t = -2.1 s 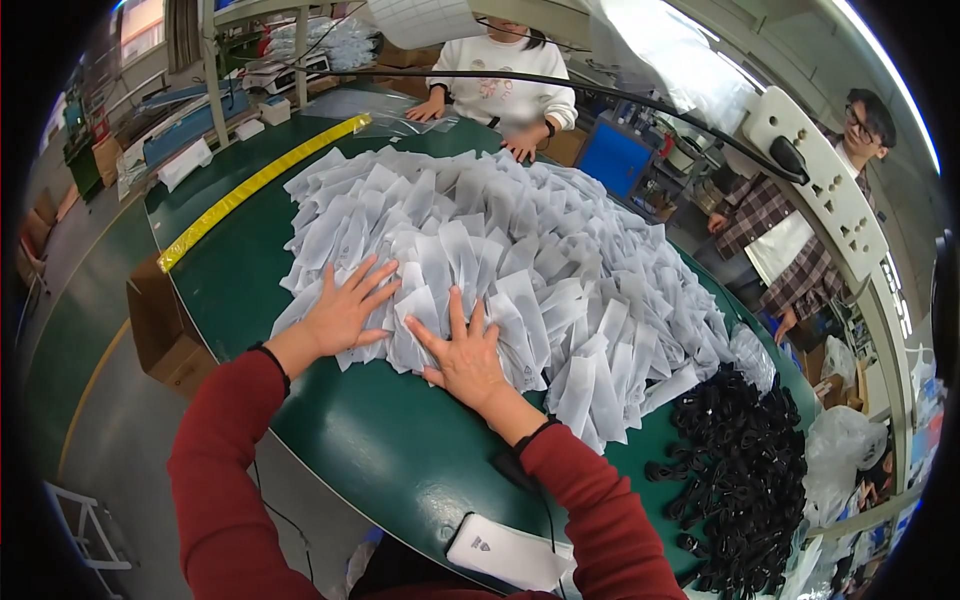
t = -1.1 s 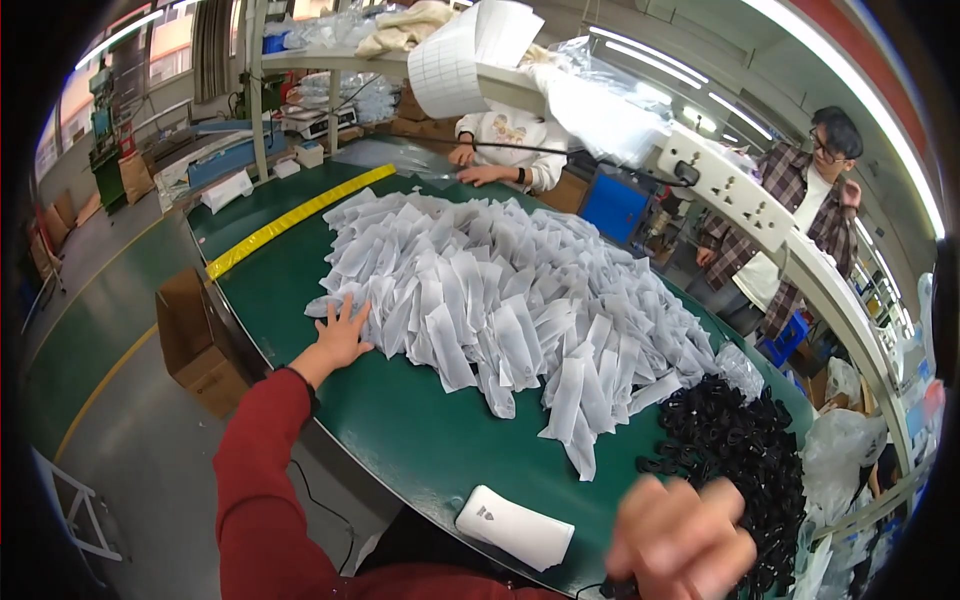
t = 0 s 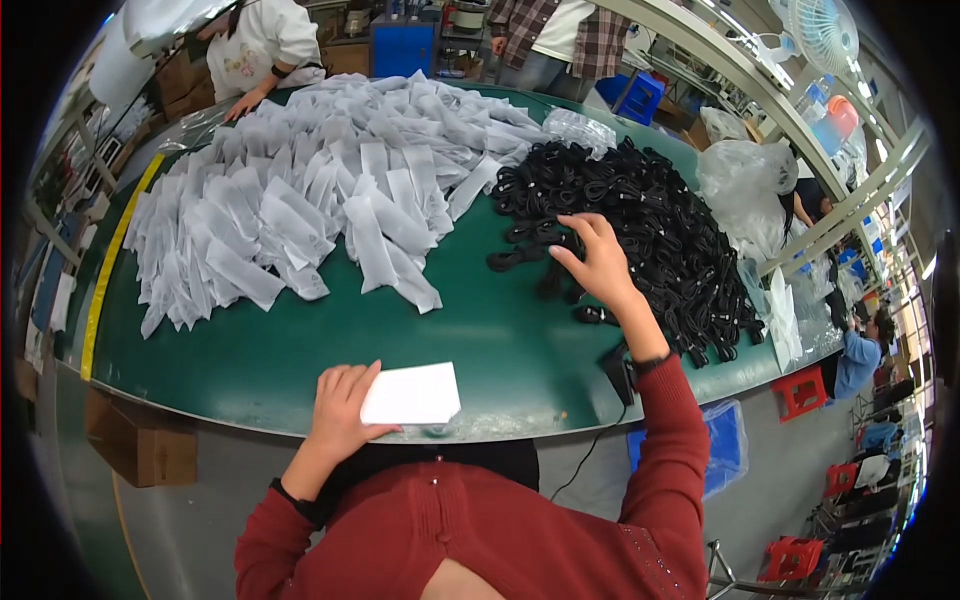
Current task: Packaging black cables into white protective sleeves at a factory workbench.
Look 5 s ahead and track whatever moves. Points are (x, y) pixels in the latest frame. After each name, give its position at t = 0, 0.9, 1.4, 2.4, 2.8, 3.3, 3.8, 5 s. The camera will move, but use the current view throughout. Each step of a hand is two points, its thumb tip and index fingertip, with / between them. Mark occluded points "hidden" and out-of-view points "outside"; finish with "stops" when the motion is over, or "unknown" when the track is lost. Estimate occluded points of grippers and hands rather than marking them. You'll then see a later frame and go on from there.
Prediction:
filled clear plastic bag: (579, 132) (579, 132) (579, 132) (556, 129) (563, 123) (539, 87) (317, 80) (205, 63)
pile of coiled black cables: (638, 232) (632, 236) (606, 223) stops
left hand: (396, 431)/(376, 366) (384, 445)/(364, 387) (383, 445)/(362, 386) (376, 433)/(367, 389) (374, 435)/(364, 392) (389, 427)/(377, 380) (391, 413)/(391, 377) (406, 425)/(388, 368)
right hand: (553, 252)/(561, 220) (519, 178)/(528, 171) (523, 158)/(537, 141) (566, 136)/(575, 133) (592, 99)/(589, 95) (584, 7)/(580, 2) (369, 33)/(361, 30) (243, 112)/(243, 89)

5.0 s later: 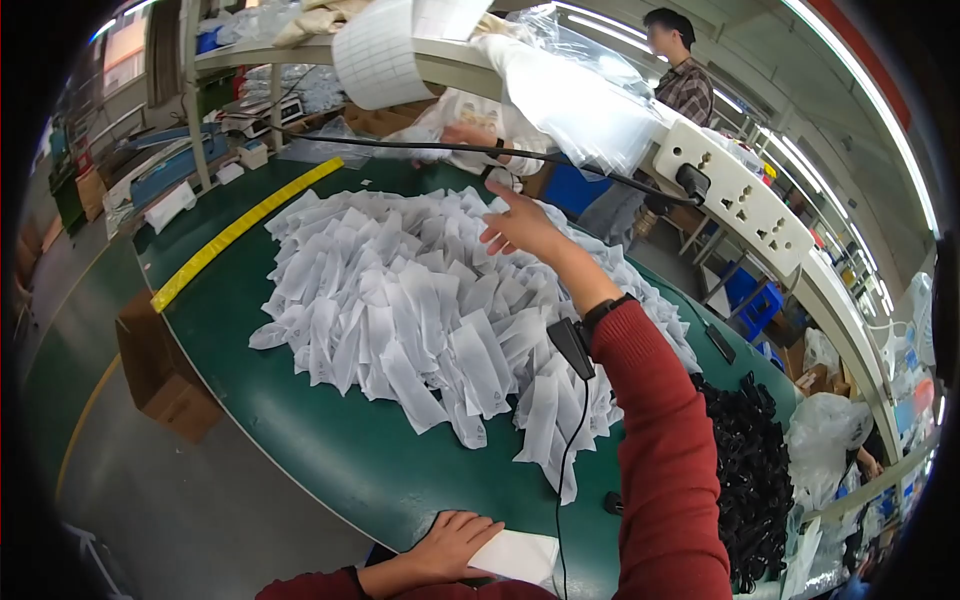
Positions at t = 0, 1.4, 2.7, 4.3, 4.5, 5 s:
stack of flat white sleeves: (506, 553) (505, 548) (507, 550) (530, 564) stops
white protective sleeve: hidden hidden (493, 537) (551, 542) (549, 531) (507, 454)
left hand: (489, 573)/(501, 526) (482, 565)/(494, 516) (536, 561)/(535, 559) (571, 542)/(565, 539) (574, 528)/(571, 527) (533, 531)/(539, 516)
right hand: (487, 220)/(490, 188) (656, 560)/(655, 549) (582, 569)/(589, 551) (579, 557)/(606, 542) (572, 554)/(593, 539) (648, 538)/(652, 520)

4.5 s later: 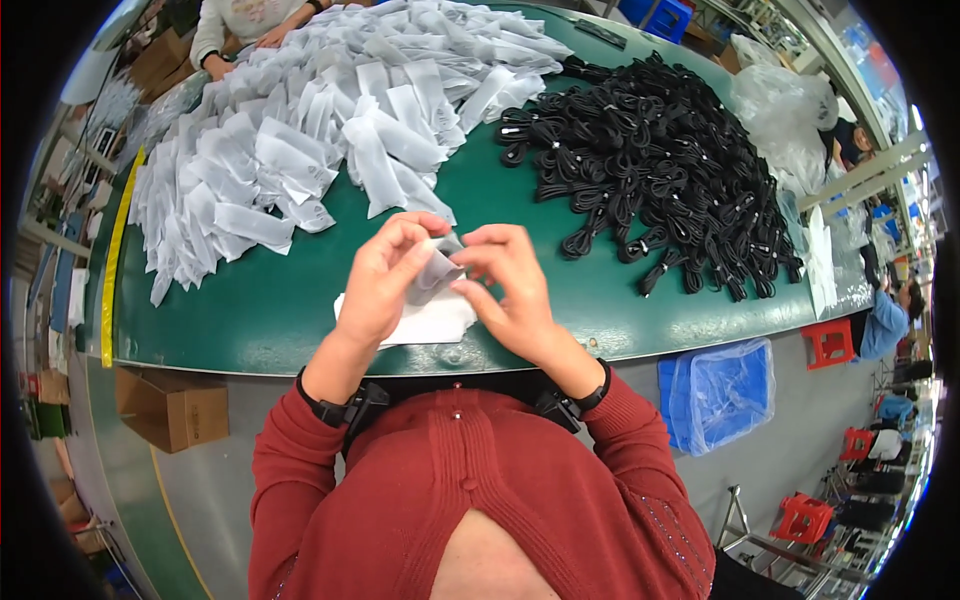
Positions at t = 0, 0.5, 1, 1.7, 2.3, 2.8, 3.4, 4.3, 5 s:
white protective sleeve: (435, 270) (340, 212) (340, 212) (340, 212) (340, 212) (340, 212) (340, 212) (340, 212) hidden
coiled black cable: (585, 234) (573, 241) (496, 291) (481, 305) hidden hidden hidden hidden hidden
white protective sleeve: hidden hidden (407, 310) (452, 317) (377, 173) (296, 238) stops
coiled black cable: hidden hidden hidden hidden (562, 165) (559, 202) (502, 297) (461, 301) hidden
white protective sleeve: hidden hidden hidden hidden hidden hidden (412, 311) (441, 309) (342, 220)
left hand: (430, 247)/(429, 247) (412, 277)/(406, 256) (444, 311)/(439, 307) (458, 309)/(451, 305) (352, 154)/(354, 148) (467, 324)/(461, 310) (444, 305)/(438, 300) (442, 290)/(435, 286) (459, 321)/(455, 309)
right hand: (458, 282)/(462, 250) (592, 241)/(580, 215) (503, 306)/(499, 274) (484, 308)/(479, 295) (561, 199)/(558, 178) (560, 225)/(558, 209) (506, 308)/(503, 268) (476, 303)/(469, 273) (538, 246)/(540, 216)

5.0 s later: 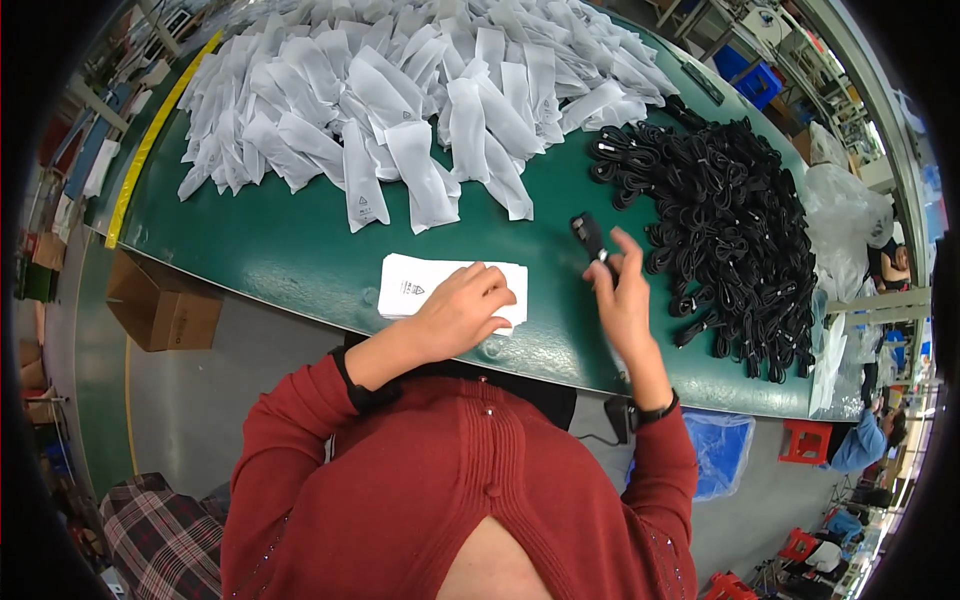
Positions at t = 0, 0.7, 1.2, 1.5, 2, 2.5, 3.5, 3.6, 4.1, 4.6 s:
stack of flat white sleeves: (453, 291) (448, 284) (448, 284) (448, 284) (448, 284) (455, 284) (450, 271) (452, 271) (445, 287) (453, 291)
coiled black cable: (594, 247) (561, 327) (540, 317) hidden hidden hidden hidden hidden hidden hidden
white protective sleeve: (453, 288) (477, 270) (508, 312) (495, 287) (433, 164) hidden hidden hidden hidden (429, 178)
coiled black cable: hidden hidden hidden hidden (657, 263) (629, 267) (608, 261) (608, 262) (586, 263) (585, 287)
left hand: (504, 313)/(506, 300) (521, 316)/(518, 307) (521, 298)/(514, 291) (508, 261)/(504, 259) (417, 100)/(426, 101) (470, 333)/(512, 262) (472, 305)/(496, 243) (475, 306)/(498, 243) (470, 289)/(485, 244) (497, 301)/(498, 287)
right hand: (599, 265)/(611, 237) (557, 328)/(554, 304) (550, 326)/(542, 303) (533, 304)/(545, 271) (643, 266)/(660, 251) (584, 296)/(603, 287) (598, 281)/(620, 269) (599, 280)/(621, 268) (593, 286)/(603, 276) (588, 301)/(601, 283)

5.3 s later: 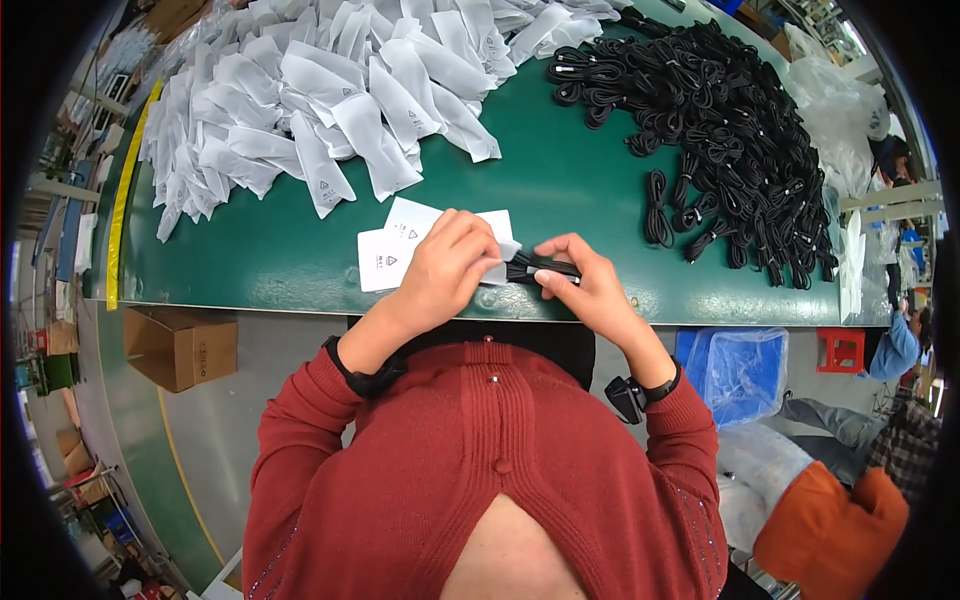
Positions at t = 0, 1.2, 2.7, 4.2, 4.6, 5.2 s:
white protective sleeve: (447, 240) (341, 154) stops
coiled black cable: (657, 208) (545, 234) (508, 258) hidden hidden hidden
white protective sleeve: hidden (436, 248) (429, 243) (370, 126) stops
coiled black cable: hidden hidden hidden (631, 216) (571, 219) (536, 250)
left hand: (491, 258)/(488, 253) (489, 254)/(484, 247) (470, 249)/(467, 245) (328, 73)/(330, 66) (487, 253)/(487, 239) (485, 248)/(480, 243)
right hand: (540, 277)/(535, 248) (572, 255)/(559, 224) (545, 278)/(523, 249) (623, 225)/(644, 201) (596, 227)/(587, 198) (552, 270)/(545, 234)

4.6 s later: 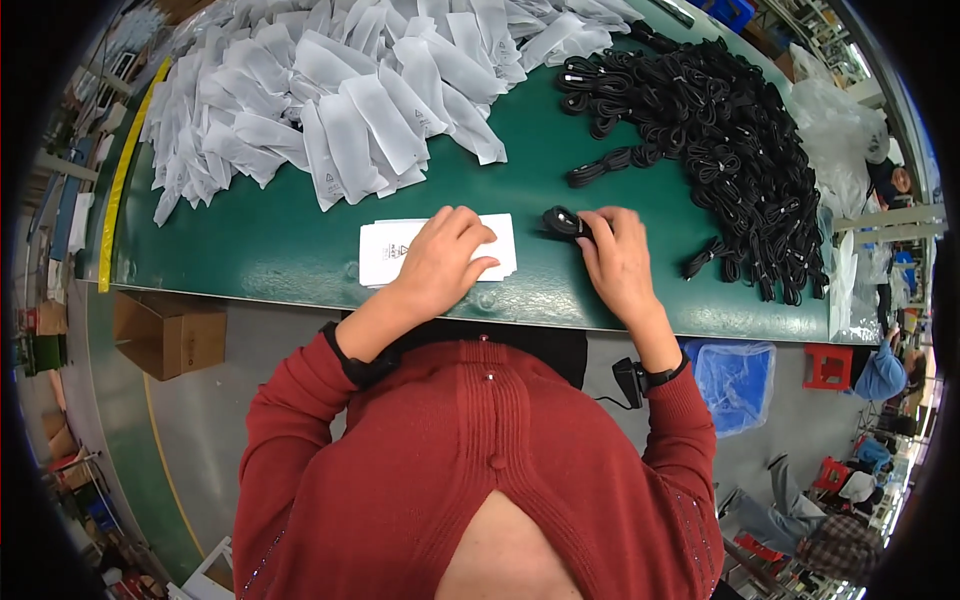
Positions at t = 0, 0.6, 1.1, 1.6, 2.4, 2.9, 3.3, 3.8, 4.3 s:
coiled black cable: (570, 225) (535, 254) (535, 268) (525, 234) hidden hidden hidden hidden hidden
white protective sleeve: (437, 247) (437, 248) (442, 221) (479, 236) (410, 91) (410, 91) (410, 91) (410, 91) hidden
coiled black cable: (600, 167) (600, 167) (600, 167) (600, 167) (555, 228) (529, 277) (536, 287) (512, 251) hidden
white protective sleeve: hidden hidden hidden hidden (436, 247) (436, 237) (454, 241) (488, 254) (410, 119)
left hand: (487, 255)/(488, 240) (484, 250)/(480, 244) (492, 257)/(489, 251) (485, 224)/(477, 216) (481, 251)/(481, 244) (478, 250)/(473, 246) (488, 271)/(488, 267) (493, 239)/(483, 234) (463, 222)/(467, 202)
right hand: (595, 234)/(587, 205) (550, 274)/(545, 238) (532, 278)/(524, 249) (519, 250)/(517, 212) (574, 250)/(575, 233) (551, 275)/(539, 266) (543, 279)/(529, 280) (523, 261)/(529, 220) (683, 249)/(704, 238)

